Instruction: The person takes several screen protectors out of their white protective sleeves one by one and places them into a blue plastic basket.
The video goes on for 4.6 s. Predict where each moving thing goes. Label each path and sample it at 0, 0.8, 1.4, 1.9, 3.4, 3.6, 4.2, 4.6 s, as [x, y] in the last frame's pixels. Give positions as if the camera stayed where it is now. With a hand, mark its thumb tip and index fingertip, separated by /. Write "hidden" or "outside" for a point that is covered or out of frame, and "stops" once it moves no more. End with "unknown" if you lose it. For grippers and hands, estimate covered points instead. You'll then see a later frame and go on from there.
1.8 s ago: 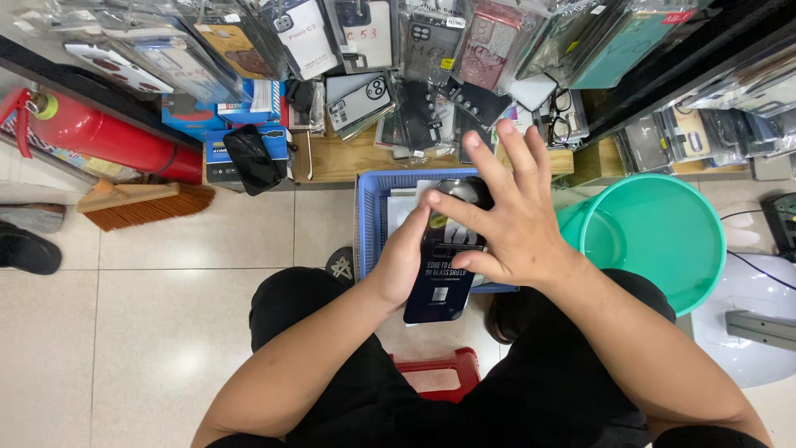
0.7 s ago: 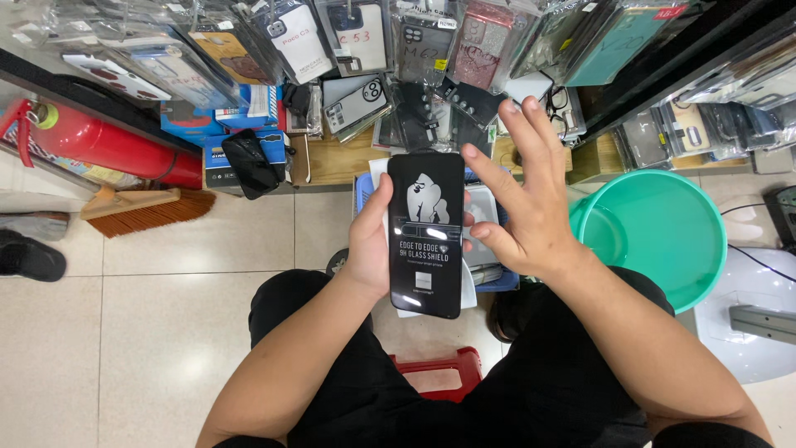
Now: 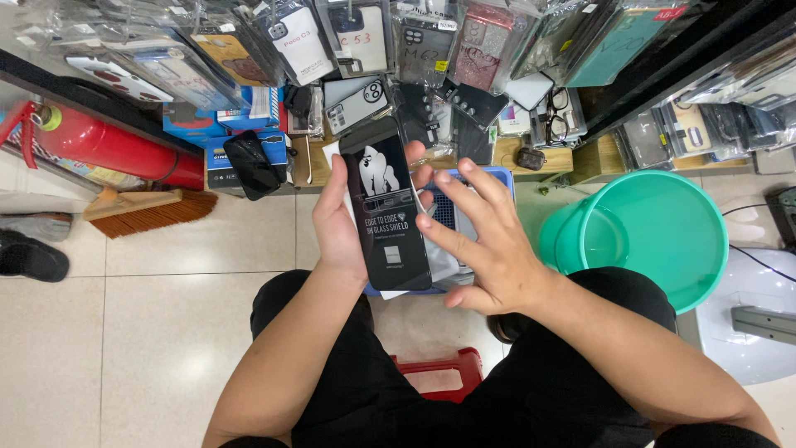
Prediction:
black glass screen protector: [386, 209] [360, 188] [366, 196] [382, 203] [407, 221] [421, 234] [459, 244] [464, 224]
white protective sleeve: [338, 162] [393, 265] [403, 272] [389, 275] [391, 263] [401, 275] [436, 232] [442, 221]
left hand: [337, 158]/[409, 146] [292, 152]/[315, 111] [297, 157]/[327, 111] [317, 164]/[338, 117] [382, 158]/[396, 136] [408, 178]/[421, 145] [485, 262]/[461, 162] [490, 254]/[439, 150]
right hand: [456, 306]/[420, 222] [449, 344]/[405, 264] [473, 317]/[437, 243] [458, 341]/[418, 274] [450, 350]/[406, 294] [453, 332]/[412, 276] [490, 256]/[458, 198] [475, 219]/[474, 154]

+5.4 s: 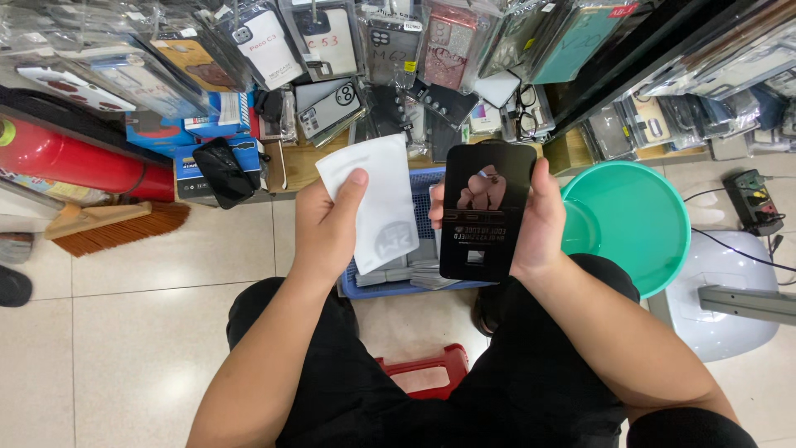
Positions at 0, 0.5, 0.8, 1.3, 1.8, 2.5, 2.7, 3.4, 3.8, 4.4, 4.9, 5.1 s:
black glass screen protector: [485, 209] [483, 209] [482, 205] [485, 206] [480, 211] [490, 201] [491, 205] [483, 214] [491, 212] [528, 178] [503, 168] [493, 170]
white protective sleeve: [376, 205] [392, 233] [394, 244] [395, 237] [393, 226] [400, 209] [413, 199] [418, 208] [423, 212] [411, 248] [415, 215] [414, 215]
left hand: [361, 169]/[365, 208] [400, 187]/[384, 221] [415, 196]/[402, 220] [417, 192]/[413, 214] [396, 177]/[385, 202] [404, 190]/[385, 205] [411, 201]/[392, 212] [414, 209]/[404, 213] [422, 216]/[411, 218] [421, 207]/[425, 206] stops
right hand: [542, 155]/[469, 178] [546, 153]/[459, 174] [546, 146]/[441, 173] [546, 148]/[446, 172] [533, 159]/[456, 182] [563, 150]/[463, 143] [548, 186]/[507, 117] [510, 203]/[481, 130] [515, 189]/[492, 125] [599, 134]/[549, 91] [581, 124]/[549, 116] [572, 127]/[548, 122]

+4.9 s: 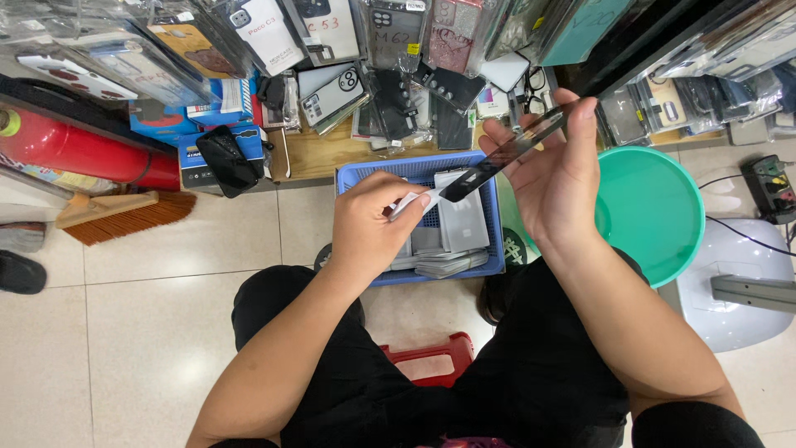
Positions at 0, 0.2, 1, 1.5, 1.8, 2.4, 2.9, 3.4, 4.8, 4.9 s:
black glass screen protector: [507, 153] [498, 156] [453, 163] [442, 176] hidden hidden hidden hidden hidden hidden
white protective sleeve: [417, 203] [416, 203] [420, 235] [431, 247] [428, 245] [429, 238] [381, 206] [395, 213] [393, 201] [391, 186]
left hand: [426, 196]/[427, 194] [426, 197]/[428, 193] [428, 202]/[428, 198] [442, 194]/[436, 202] [427, 193]/[426, 199] [439, 210]/[430, 203] [335, 148]/[352, 181] [364, 161]/[367, 194] [356, 137]/[384, 150] [325, 127]/[358, 130]
right hand: [590, 106]/[557, 99] [581, 109]/[556, 105] [457, 177]/[478, 123] [456, 211]/[456, 153] [436, 220]/[434, 187] [442, 203]/[440, 188] [382, 279]/[391, 296] [381, 268]/[377, 267] [416, 180]/[411, 183] [409, 166]/[407, 176]

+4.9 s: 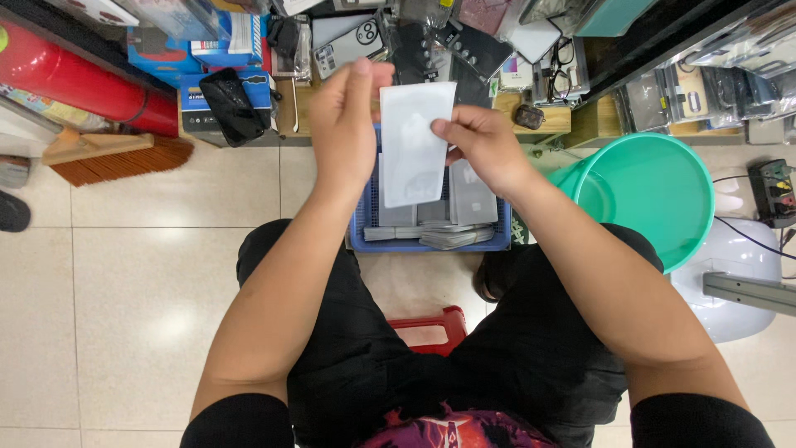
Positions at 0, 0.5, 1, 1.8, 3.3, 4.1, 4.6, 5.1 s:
white protective sleeve: [414, 143] [390, 187] [402, 182] stops
black glass screen protector: hidden hidden hidden hidden [408, 91] [490, 133] [575, 147] [529, 176]
white protective sleeve: [473, 193] [473, 193] [473, 193] [466, 180] hidden hidden [581, 306] [620, 323]
left hand: [362, 63]/[392, 73] [390, 98]/[400, 101] [405, 99]/[411, 109] [421, 137]/[426, 134] [385, 139]/[471, 127] [484, 195]/[513, 194] [493, 273]/[552, 240] [462, 195]/[543, 212]
right hand: [436, 124]/[432, 134] [416, 176]/[421, 181] [425, 183]/[417, 171] [458, 178]/[494, 159] [422, 235]/[424, 242] [555, 165]/[484, 104] [684, 64]/[590, 47] [639, 76]/[545, 71]

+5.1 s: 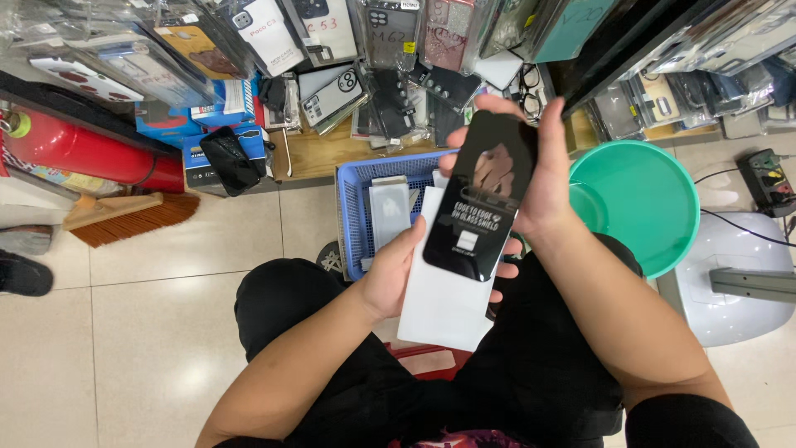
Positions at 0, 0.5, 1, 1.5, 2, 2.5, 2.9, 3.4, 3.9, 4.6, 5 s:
black glass screen protector: [483, 195] [435, 252] [412, 234] [394, 230] [355, 204] [381, 224] [410, 242] [365, 213] [400, 236] [371, 208] [387, 228]
white protective sleeve: [445, 296] [397, 282] [381, 283] [346, 179] [351, 126] [331, 169] [322, 165] [310, 159] [314, 163] [319, 168] [344, 179]
left hand: [422, 219]/[504, 227] [406, 195]/[470, 209] [372, 186]/[438, 184] [350, 185]/[410, 181] [301, 168]/[372, 153] [337, 181]/[398, 162] [376, 196]/[439, 195] [312, 170]/[397, 169] [355, 187]/[419, 169] [320, 175]/[392, 165] [346, 185]/[406, 169]
right hand: [558, 102]/[481, 106] [478, 158]/[417, 165] [444, 213]/[423, 141] [416, 256]/[384, 197] [392, 344]/[346, 290] [413, 280]/[369, 236] [446, 218]/[411, 161] [388, 354]/[343, 302] [417, 262]/[379, 209] [398, 338]/[352, 282] [395, 299]/[355, 250]

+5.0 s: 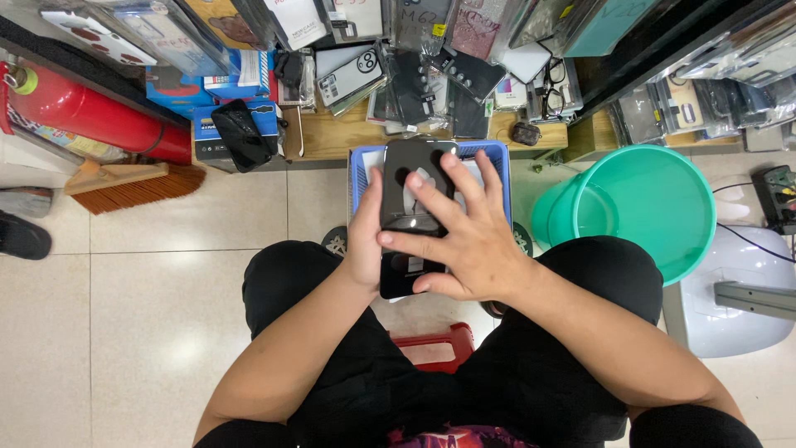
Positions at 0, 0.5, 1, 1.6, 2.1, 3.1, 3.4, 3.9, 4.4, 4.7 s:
black glass screen protector: [415, 218] [442, 245] [437, 236] [429, 218] [400, 195] [352, 173] [364, 179] [350, 179] [365, 182] [373, 186]
white protective sleeve: [374, 163] hidden hidden [382, 168] [343, 149] [378, 250] [375, 258] [382, 249] [380, 256] [374, 248]
left hand: [377, 170]/[440, 158] [424, 193]/[477, 226] [411, 194]/[463, 185] [387, 172]/[457, 169] [352, 150]/[409, 140] [279, 138]/[314, 96] [293, 141]/[324, 101] [278, 143]/[315, 100] [295, 143]/[326, 105] [310, 143]/[333, 104]
right hand: [419, 292]/[380, 238] [461, 245]/[434, 173] [464, 223]/[453, 149] [482, 211]/[468, 130] [459, 247]/[433, 168] [430, 314]/[392, 248] [423, 314]/[390, 258] [455, 288]/[419, 220] [441, 311]/[401, 249] [438, 324]/[395, 265]

